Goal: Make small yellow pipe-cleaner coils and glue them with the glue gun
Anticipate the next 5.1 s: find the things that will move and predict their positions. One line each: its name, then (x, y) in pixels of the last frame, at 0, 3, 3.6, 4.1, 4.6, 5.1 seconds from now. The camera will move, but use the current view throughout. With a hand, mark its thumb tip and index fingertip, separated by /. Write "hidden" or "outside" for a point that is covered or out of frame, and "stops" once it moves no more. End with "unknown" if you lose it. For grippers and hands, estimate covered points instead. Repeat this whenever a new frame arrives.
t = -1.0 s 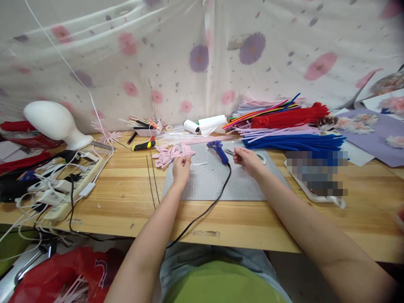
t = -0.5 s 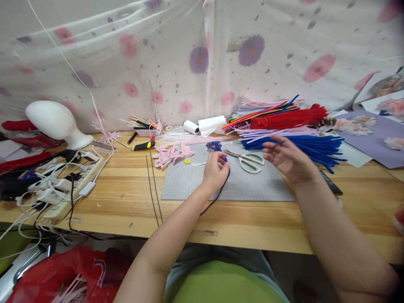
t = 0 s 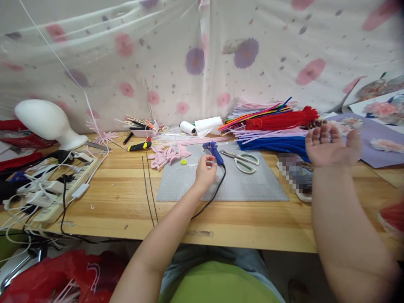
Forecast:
stack of colored paper with yellow top sheet: hidden outside (231, 182) (228, 178) (222, 172) (223, 172)
left hand: (215, 165)/(214, 160) (221, 159)/(220, 156) (195, 156)/(210, 160) (194, 166)/(195, 159) (187, 159)/(185, 160) (173, 157)/(172, 156)
right hand: (358, 131)/(339, 129) outside/(399, 153) (253, 143)/(249, 138) (246, 147)/(244, 140) (242, 152)/(240, 138) (246, 152)/(246, 138)

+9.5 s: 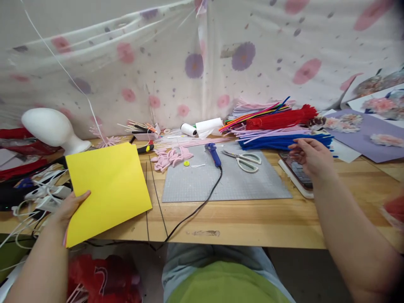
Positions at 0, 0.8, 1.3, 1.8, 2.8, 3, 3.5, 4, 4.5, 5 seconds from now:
stack of colored paper with yellow top sheet: (109, 190) (116, 192) (121, 193) stops
small yellow pipe-cleaner coil: (186, 163) (186, 163) (186, 163) (186, 163) (186, 163) (186, 163) (187, 164) (188, 165) (190, 166) (192, 169)
right hand: (296, 141)/(297, 141) (341, 167)/(330, 177) (335, 166)/(326, 173) (316, 177)/(319, 164) (309, 181)/(315, 158) (311, 178)/(316, 156) (320, 166)/(307, 159) (319, 163)/(306, 159) (237, 166)/(228, 168) (211, 171)/(205, 171)

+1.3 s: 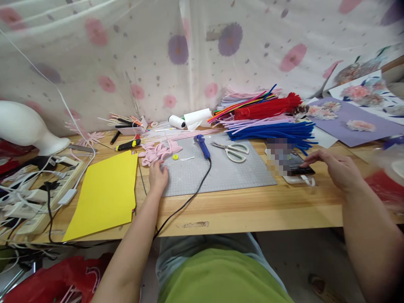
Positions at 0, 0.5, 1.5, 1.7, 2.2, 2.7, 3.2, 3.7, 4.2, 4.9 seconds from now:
small yellow pipe-cleaner coil: (175, 157) (175, 157) (175, 157) (175, 157) (176, 158) (177, 159) (179, 160) (181, 163) (177, 163) (190, 165)
left hand: (165, 167)/(164, 162) (165, 168)/(167, 165) (165, 169)/(167, 166) (164, 169)/(167, 165) (186, 159)/(186, 151) (180, 161)/(177, 154) (182, 163)/(180, 157) (179, 161)/(179, 157) (174, 159)/(176, 156) (193, 158)/(191, 161)
right hand: (314, 152)/(306, 160) (297, 164)/(300, 152) (291, 168)/(297, 146) (293, 165)/(298, 144) (301, 154)/(290, 147) (300, 150)/(290, 147) (225, 158)/(216, 160) (200, 163)/(194, 164) (192, 162)/(190, 161) (191, 163)/(195, 157)

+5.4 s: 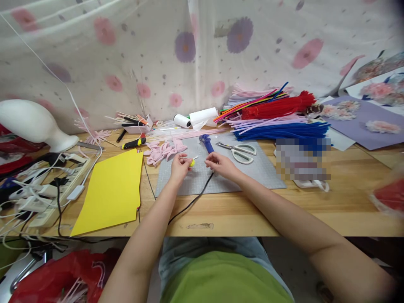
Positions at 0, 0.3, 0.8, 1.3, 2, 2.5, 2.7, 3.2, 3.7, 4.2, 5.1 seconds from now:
short thin white stick: (194, 158) (197, 159) (192, 160) (188, 156) (185, 156) (187, 154) (190, 155) (187, 154) (196, 157) stops
left hand: (194, 159)/(187, 156) (199, 157)/(193, 157) (188, 161)/(186, 157) (186, 159)/(185, 159) (187, 160)/(183, 158) (190, 161)/(184, 161) (191, 162)/(185, 162) (190, 161)/(183, 161) (198, 167)/(193, 164) (200, 165)/(195, 166) (198, 161)/(190, 159)
right hand: (204, 163)/(206, 162) (197, 161)/(200, 156) (198, 166)/(199, 162) (201, 163)/(202, 160) (187, 157)/(191, 152) (187, 158)/(194, 153) (189, 154)/(196, 149) (187, 157)/(193, 152) (196, 161)/(198, 153) (196, 162)/(196, 156) (195, 151)/(198, 149)

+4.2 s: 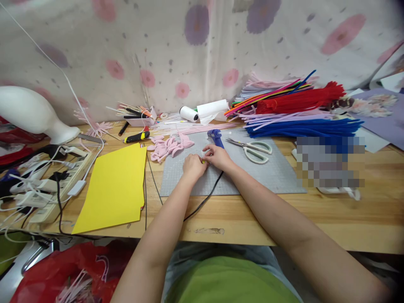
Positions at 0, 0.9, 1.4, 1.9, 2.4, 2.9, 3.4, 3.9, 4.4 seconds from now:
small yellow pipe-cleaner coil: (203, 160) (205, 159) (190, 155) (196, 156) (198, 156) (202, 159) (193, 155) (198, 158) (199, 155)
short thin white stick: (204, 153) (203, 153) (189, 150) (194, 149) (200, 150) (200, 152) (191, 149) hidden hidden
left hand: (207, 162)/(202, 163) (207, 159)/(197, 156) (192, 154)/(181, 153) (199, 155)/(190, 153) (203, 157)/(198, 151) (202, 157)/(195, 152) (193, 152)/(184, 152) (203, 156)/(195, 152) (202, 155)/(196, 152)
right hand: (203, 159)/(203, 152) (203, 147)/(207, 145) (196, 154)/(199, 150) (197, 154)/(199, 151) (200, 155)/(203, 149) (202, 150)/(206, 147) (204, 148)/(207, 147) (198, 153)/(201, 147) (201, 151)/(205, 146)

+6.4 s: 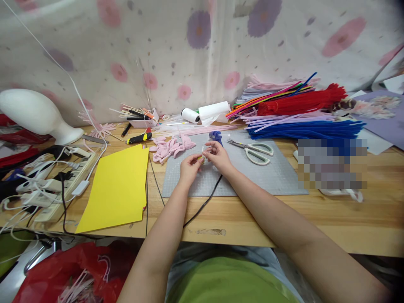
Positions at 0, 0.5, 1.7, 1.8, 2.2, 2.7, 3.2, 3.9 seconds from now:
small yellow pipe-cleaner coil: (203, 157) (202, 156) (200, 156) (200, 156) (198, 154) (199, 155) (189, 149) (199, 152)
short thin white stick: (205, 151) (200, 151) (197, 150) hidden hidden hidden hidden (203, 162)
left hand: (205, 158)/(203, 156) (205, 158)/(204, 155) (200, 156)/(202, 153) (202, 156)/(203, 153) (202, 155)/(200, 152) (201, 155)/(199, 152) (189, 151)/(191, 148) (198, 158)/(200, 147)

